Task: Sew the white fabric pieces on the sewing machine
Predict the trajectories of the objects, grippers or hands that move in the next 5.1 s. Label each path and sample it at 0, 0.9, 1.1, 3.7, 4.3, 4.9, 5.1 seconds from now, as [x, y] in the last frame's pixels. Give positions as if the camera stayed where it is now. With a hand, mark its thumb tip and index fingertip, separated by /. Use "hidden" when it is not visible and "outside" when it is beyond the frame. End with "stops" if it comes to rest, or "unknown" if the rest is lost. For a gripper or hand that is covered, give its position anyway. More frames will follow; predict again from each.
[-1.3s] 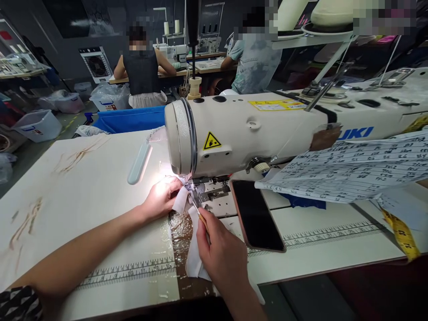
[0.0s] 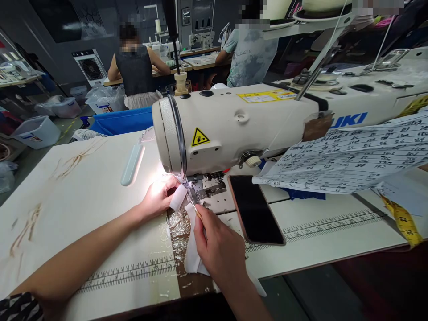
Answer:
wooden-handled awl: [199, 215] [198, 214] [198, 214] [220, 252] [212, 236] [209, 230] [209, 231]
white fabric piece: [191, 230] [190, 228] [191, 229] [198, 249] [194, 243] [191, 237] [191, 236]
left hand: [185, 192]/[179, 196] [184, 190]/[182, 195] [181, 191]/[183, 197] [178, 201]/[186, 201] [176, 201]/[185, 195] [178, 204]/[183, 201] [178, 204]/[183, 198]
right hand: [202, 215]/[195, 206] [204, 214]/[196, 206] [203, 215]/[197, 205] [212, 253]/[208, 246] [205, 235]/[201, 229] [201, 229]/[198, 225] [201, 229]/[198, 223]

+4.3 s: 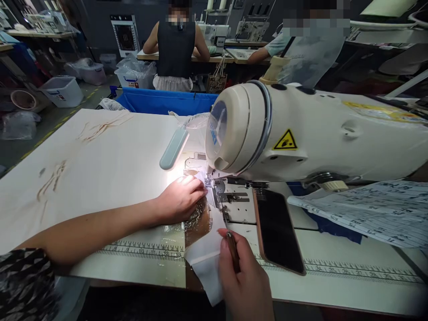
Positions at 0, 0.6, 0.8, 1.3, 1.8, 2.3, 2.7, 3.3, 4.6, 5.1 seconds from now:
wooden-handled awl: [231, 243] [230, 236] [230, 237] [204, 261] [233, 233] [225, 222] [223, 221] [222, 217] [228, 258] [232, 262]
white fabric piece: [209, 243] [207, 236] [206, 236] [191, 243] [205, 219] [202, 213] [201, 213] [201, 211] [203, 234] [202, 244]
right hand: [225, 240]/[218, 232] [223, 233]/[216, 227] [222, 233]/[216, 225] [205, 267]/[192, 250] [229, 235]/[223, 223] [230, 223]/[219, 214] [229, 222]/[218, 214] [228, 220]/[218, 211] [224, 253]/[218, 237] unknown

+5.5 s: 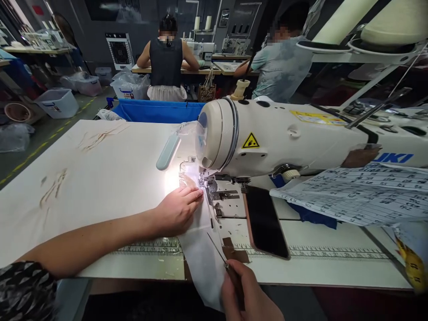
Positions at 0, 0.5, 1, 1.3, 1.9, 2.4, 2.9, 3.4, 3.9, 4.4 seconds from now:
wooden-handled awl: [228, 254] [231, 258] [227, 249] [223, 243] [213, 228] [218, 237] [243, 243] [242, 243] [226, 249] [207, 228]
white fabric piece: [202, 243] [204, 236] [205, 231] [204, 225] [198, 214] [201, 210] [190, 190] [187, 187] [189, 180] [189, 179]
left hand: [193, 211]/[204, 200] [197, 214]/[205, 197] [199, 215]/[205, 197] [199, 219]/[206, 201] [196, 206]/[202, 194] [200, 214]/[203, 207] [201, 216]/[205, 204] [203, 217]/[205, 207] [201, 210]/[198, 206] [199, 207]/[195, 208]

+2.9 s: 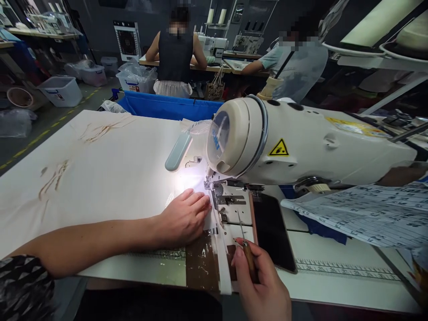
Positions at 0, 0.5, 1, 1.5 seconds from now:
wooden-handled awl: [247, 252] [246, 251] [232, 258] [212, 234]
white fabric piece: [195, 192] [192, 189] [194, 182] [194, 180]
left hand: [206, 221]/[210, 208] [207, 222]/[209, 210] [206, 214]/[202, 209] [203, 210]/[198, 210]
right hand: [236, 247]/[236, 242] [236, 247]/[236, 242] [222, 251]/[220, 238] [207, 227]/[204, 217]

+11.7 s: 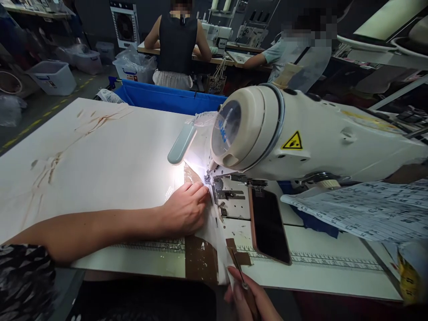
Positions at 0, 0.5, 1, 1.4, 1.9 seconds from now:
wooden-handled awl: hidden hidden [233, 264] [225, 223] [222, 216]
white fabric piece: [211, 227] [225, 241] [214, 249] [212, 231] [211, 225]
left hand: [203, 214]/[199, 209] [202, 196]/[201, 199] [204, 185]/[200, 190] [209, 186]/[202, 191] [211, 183]/[202, 190]

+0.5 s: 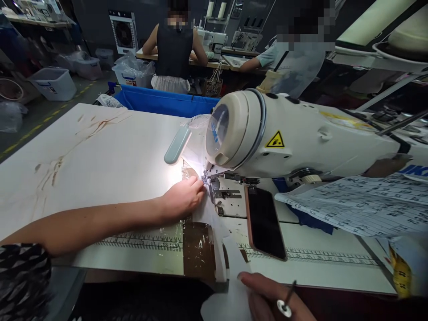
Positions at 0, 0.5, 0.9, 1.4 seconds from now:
wooden-handled awl: hidden [229, 259] [221, 221] [219, 214]
white fabric piece: [222, 239] [211, 246] [209, 229] [208, 223]
left hand: [200, 195]/[199, 199] [201, 184]/[198, 190] [206, 186]/[199, 191] [208, 183]/[200, 190]

